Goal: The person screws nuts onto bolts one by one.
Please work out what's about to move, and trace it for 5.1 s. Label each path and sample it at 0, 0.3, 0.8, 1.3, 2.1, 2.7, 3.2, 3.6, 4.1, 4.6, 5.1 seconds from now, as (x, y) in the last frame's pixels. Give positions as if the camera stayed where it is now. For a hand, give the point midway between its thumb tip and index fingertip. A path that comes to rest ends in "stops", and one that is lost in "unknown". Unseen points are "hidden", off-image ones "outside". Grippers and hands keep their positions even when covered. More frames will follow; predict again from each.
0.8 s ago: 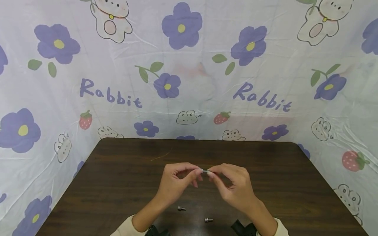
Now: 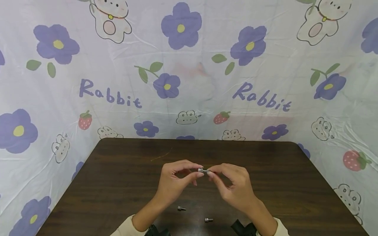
silver bolt with nut: (203, 170) (203, 171) (202, 172) (203, 173) (202, 171) (200, 170) (197, 175) (196, 184) (196, 189) (195, 193) hidden
left hand: (203, 166) (202, 165) (204, 168) (201, 168) (203, 167) (201, 165) (199, 170) (197, 178) (198, 183) (196, 186) unknown
right hand: (210, 169) (209, 169) (209, 169) (209, 170) (209, 169) (206, 167) (203, 173) (202, 180) (201, 184) (200, 186) unknown

